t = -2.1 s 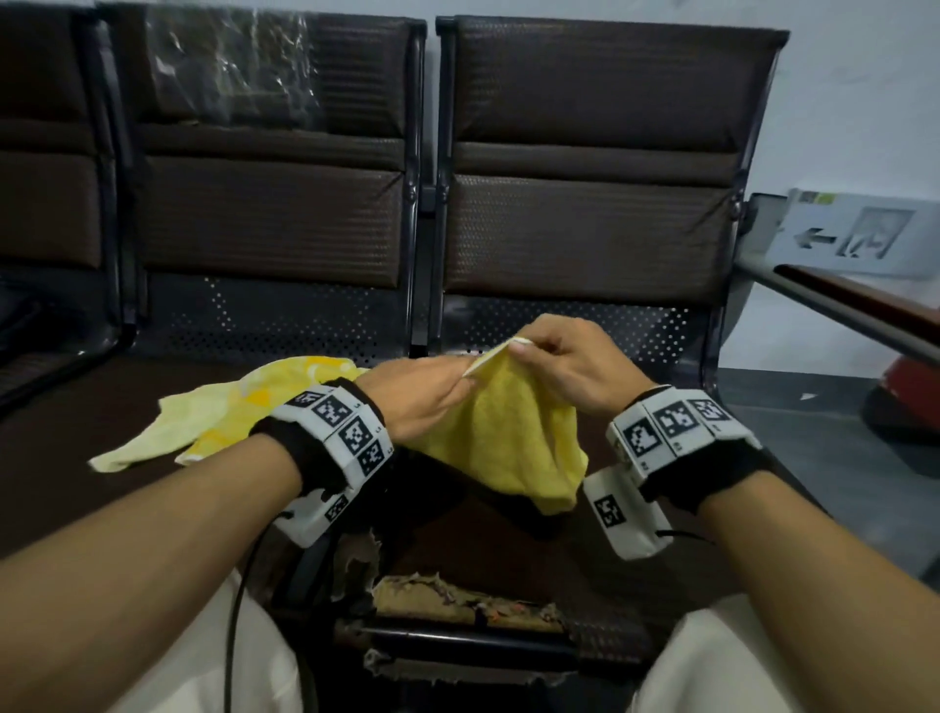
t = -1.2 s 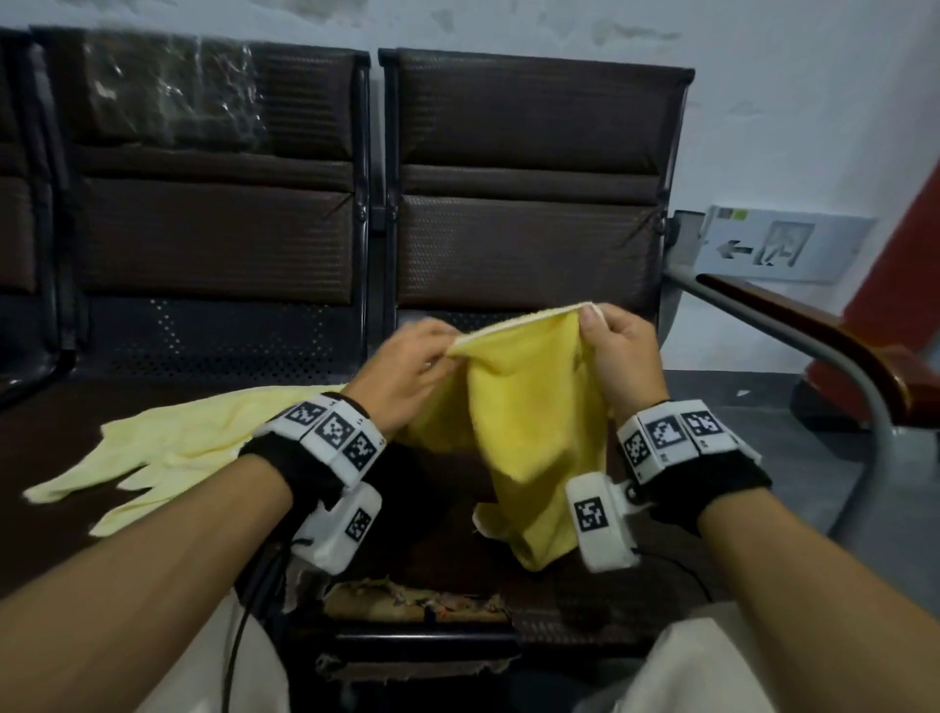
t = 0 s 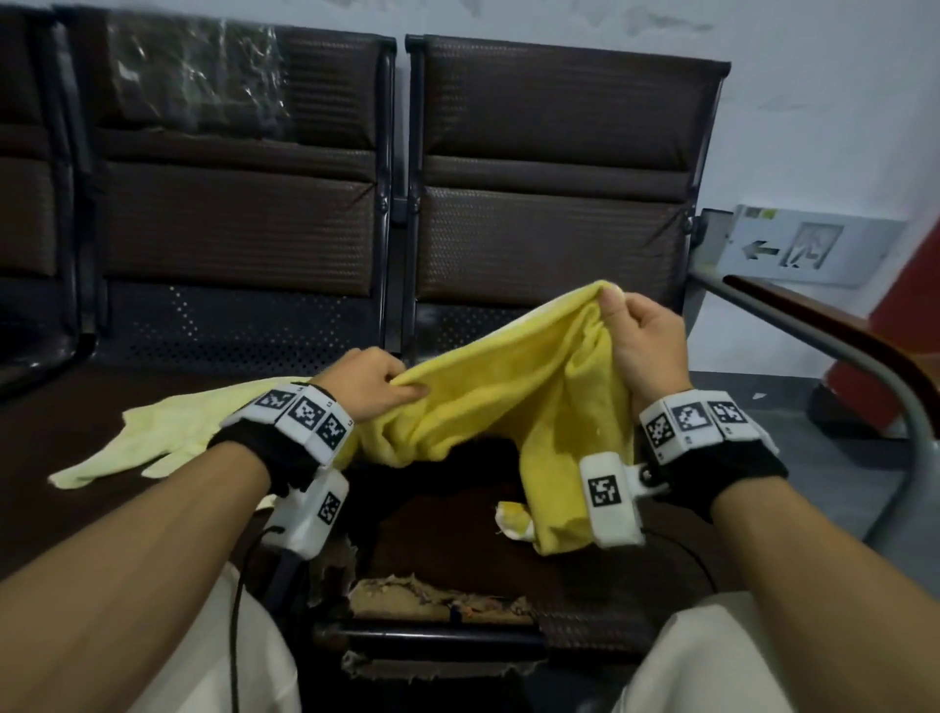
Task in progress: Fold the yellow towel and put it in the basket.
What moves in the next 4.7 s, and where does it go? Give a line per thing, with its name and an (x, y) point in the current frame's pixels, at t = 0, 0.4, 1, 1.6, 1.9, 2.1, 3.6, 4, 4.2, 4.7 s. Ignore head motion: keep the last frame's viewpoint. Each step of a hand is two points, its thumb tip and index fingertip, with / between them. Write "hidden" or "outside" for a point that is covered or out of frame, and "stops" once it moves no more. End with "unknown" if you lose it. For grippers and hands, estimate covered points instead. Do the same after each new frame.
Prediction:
bright yellow towel with white trim: (521, 390) (483, 461) (475, 456) (463, 447) (447, 432) (466, 397) (467, 440) (471, 453) (471, 461) (465, 475)
left hand: (433, 385)/(391, 403) (458, 421)/(455, 410) (442, 382)/(442, 399) (457, 403)/(476, 396) (436, 393)/(443, 387) (443, 381)/(440, 390) (421, 346)/(422, 343) (468, 359)/(474, 368) (484, 389)/(482, 376) (457, 425)/(468, 406)
right hand: (603, 293)/(595, 321) (533, 476)/(538, 431) (535, 493)/(555, 487) (485, 376)/(478, 359) (466, 380)/(466, 399) (504, 308)/(498, 326) (487, 403)/(487, 392) (476, 386)/(492, 396) (473, 395)/(487, 399) (464, 411)/(490, 424)

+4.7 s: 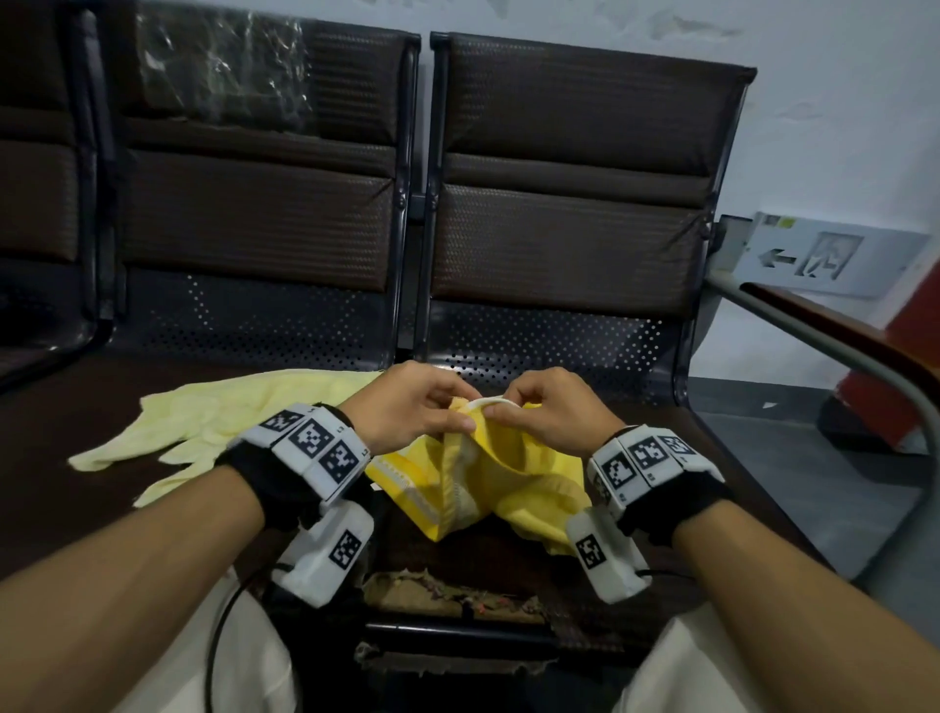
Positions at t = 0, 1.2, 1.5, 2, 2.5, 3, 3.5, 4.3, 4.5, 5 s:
bright yellow towel with white trim: (482, 473) (467, 451) (464, 443) (465, 447) (477, 398) (515, 384) (496, 461) (485, 501) stops
left hand: (475, 423)/(486, 404) (367, 333)/(384, 341) (347, 338)/(357, 329) (338, 341)/(355, 340) (319, 273)/(331, 276) (286, 144)/(305, 150) (409, 311)/(417, 310) (464, 384)/(473, 378) (464, 393)/(475, 389) (455, 395)/(469, 391)
right hand: (482, 409)/(507, 423) (604, 423)/(595, 426) (592, 415)/(604, 392) (607, 426)/(625, 420) (652, 313)/(674, 310) (789, 154)/(781, 167) (634, 333)/(632, 327) (480, 380)/(489, 387) (470, 391)/(483, 396) (466, 399)/(479, 401)

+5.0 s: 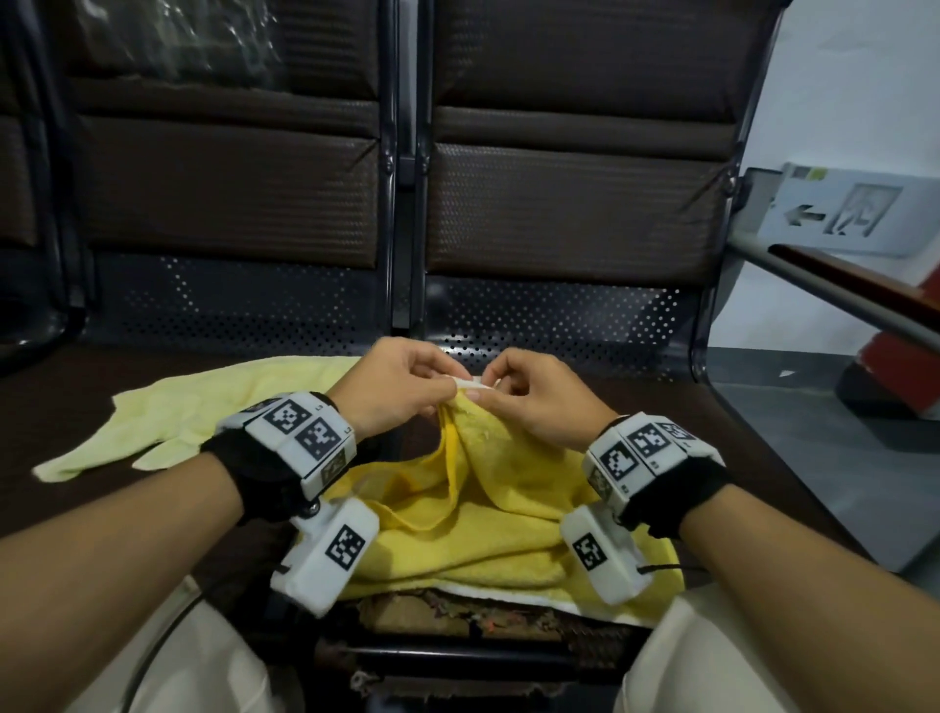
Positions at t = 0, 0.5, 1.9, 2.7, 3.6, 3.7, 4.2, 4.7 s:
bright yellow towel with white trim: (485, 515) (484, 507) (624, 147) (593, 648) (574, 520) (585, 521) (601, 589) (535, 510)
left hand: (454, 389)/(470, 384) (433, 366)/(458, 341) (451, 0)/(476, 19) (485, 488)/(505, 453) (516, 491)/(542, 451) (556, 535)/(569, 501) (511, 551)/(524, 551) (471, 457)/(463, 460)
right hand: (466, 393)/(481, 394) (535, 370)/(533, 362) (674, 34)/(685, 22) (639, 514)/(636, 522) (599, 561)/(600, 526) (605, 599)/(600, 541) (639, 585)/(617, 561) (585, 477)/(599, 478)

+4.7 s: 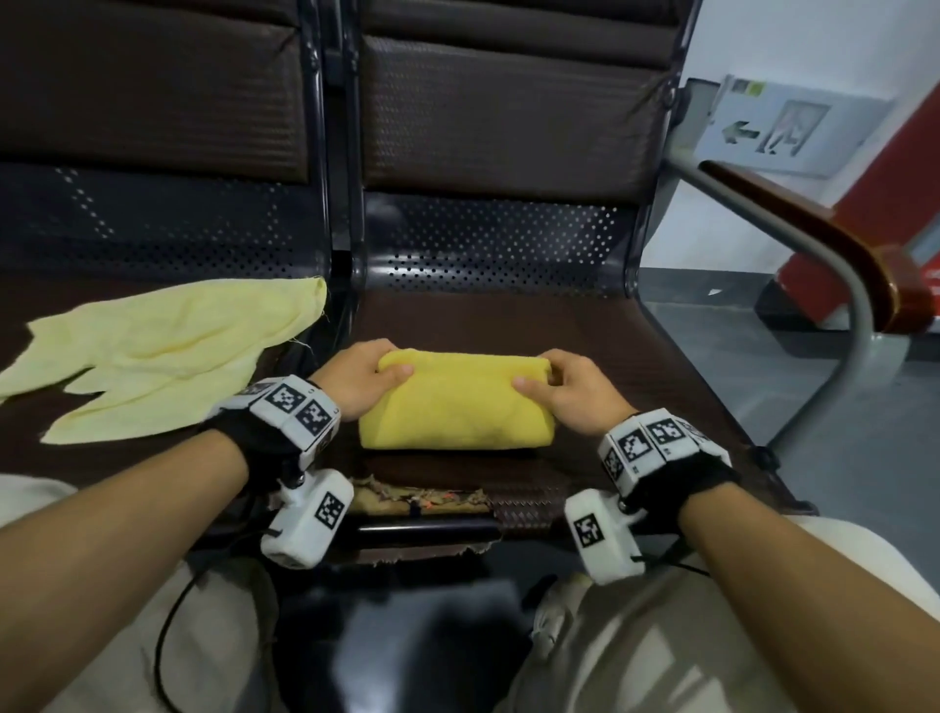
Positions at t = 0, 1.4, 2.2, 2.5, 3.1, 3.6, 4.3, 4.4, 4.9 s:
bright yellow towel with white trim: (458, 400) hidden outside outside outside hidden hidden hidden hidden
pale yellow towel: (164, 350) (164, 350) (164, 350) (164, 350) (164, 350) (164, 350) (139, 341) (138, 337) (223, 297)
left hand: (409, 366)/(404, 370) (844, 422)/(835, 402) outside (808, 697)/(801, 671) (772, 373)/(754, 370) (248, 352)/(246, 339) (158, 387)/(153, 379) (168, 373)/(156, 364) (301, 237)/(312, 243)
right hand: (512, 378)/(526, 380) outside outside (868, 696)/(874, 694) (768, 411)/(756, 410) (339, 308)/(344, 309) (218, 356)/(224, 354) (218, 347)/(221, 351) (301, 208)/(308, 224)

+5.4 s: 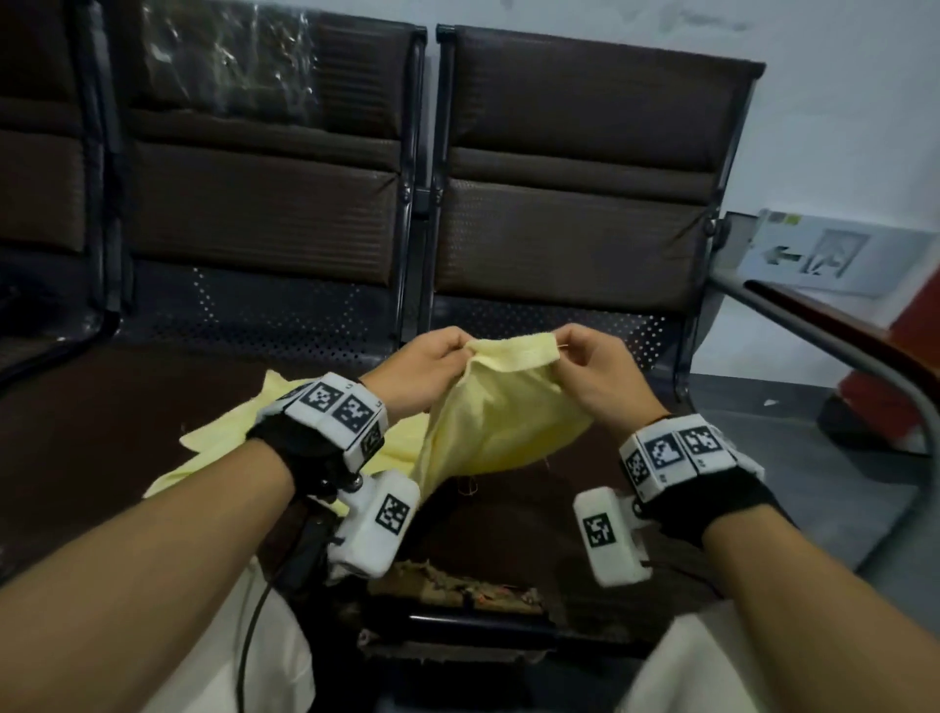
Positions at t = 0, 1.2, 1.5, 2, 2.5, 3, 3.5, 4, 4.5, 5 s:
pale yellow towel: (463, 419) (407, 389) (413, 390) (428, 389) (481, 455) (462, 434) (483, 360) (487, 431) (471, 370) (476, 453)
left hand: (476, 346)/(484, 366) (373, 246)/(403, 258) (400, 258)/(428, 271) (342, 228)/(383, 269) (526, 368)/(521, 361) (441, 260)/(452, 275) (407, 244)/(406, 267) (495, 350)/(501, 353) (411, 266)/(410, 285) (458, 401)/(445, 374)
right hand: (533, 347)/(532, 356) (537, 399)/(529, 410) (441, 403)/(440, 388) (538, 311)/(524, 343) (526, 303)/(520, 311) (508, 426)/(513, 439) (567, 275)/(556, 272) (509, 359)/(523, 342) (579, 309)/(576, 319) (540, 496)/(547, 458)

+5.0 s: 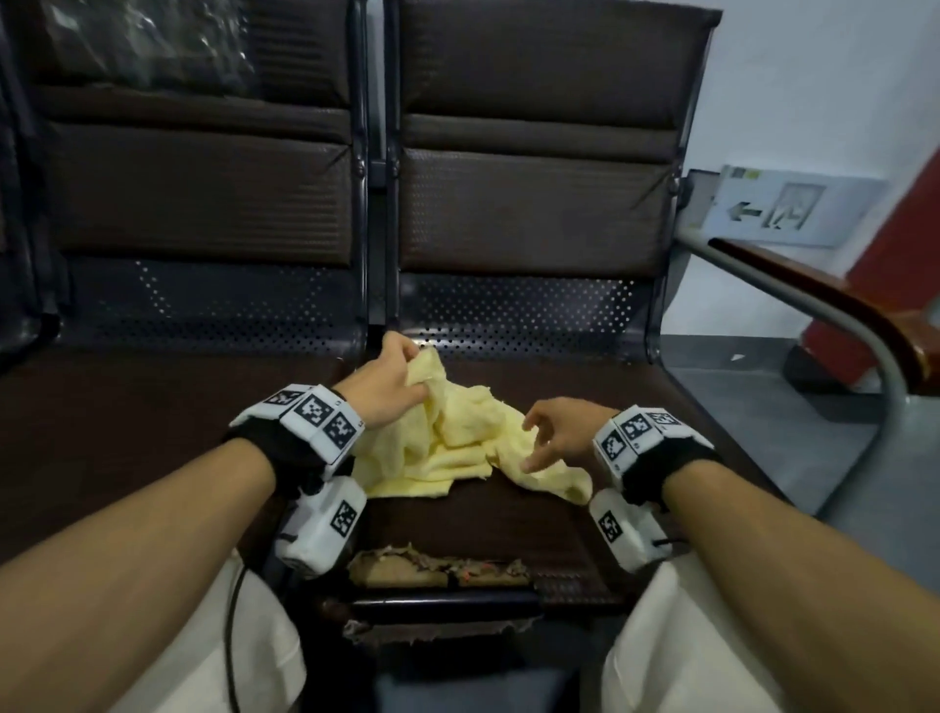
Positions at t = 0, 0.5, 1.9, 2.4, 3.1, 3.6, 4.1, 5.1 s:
pale yellow towel: (452, 434) (443, 435) (424, 425) (440, 431) (430, 416) (429, 401) (428, 424) (478, 356)
left hand: (429, 383)/(414, 356) (418, 358)/(399, 382) (376, 337)/(388, 336) (430, 335)/(434, 337) (385, 314)/(402, 316) (291, 274)/(314, 276) (276, 297)/(297, 293) (304, 158)/(327, 160)
right hand: (519, 471)/(525, 433) (548, 472)/(555, 466) (493, 367)/(495, 370) (426, 359)/(439, 364) (434, 360)/(451, 372) (550, 419)/(566, 389) (560, 423)/(573, 414) (635, 179)/(625, 157)

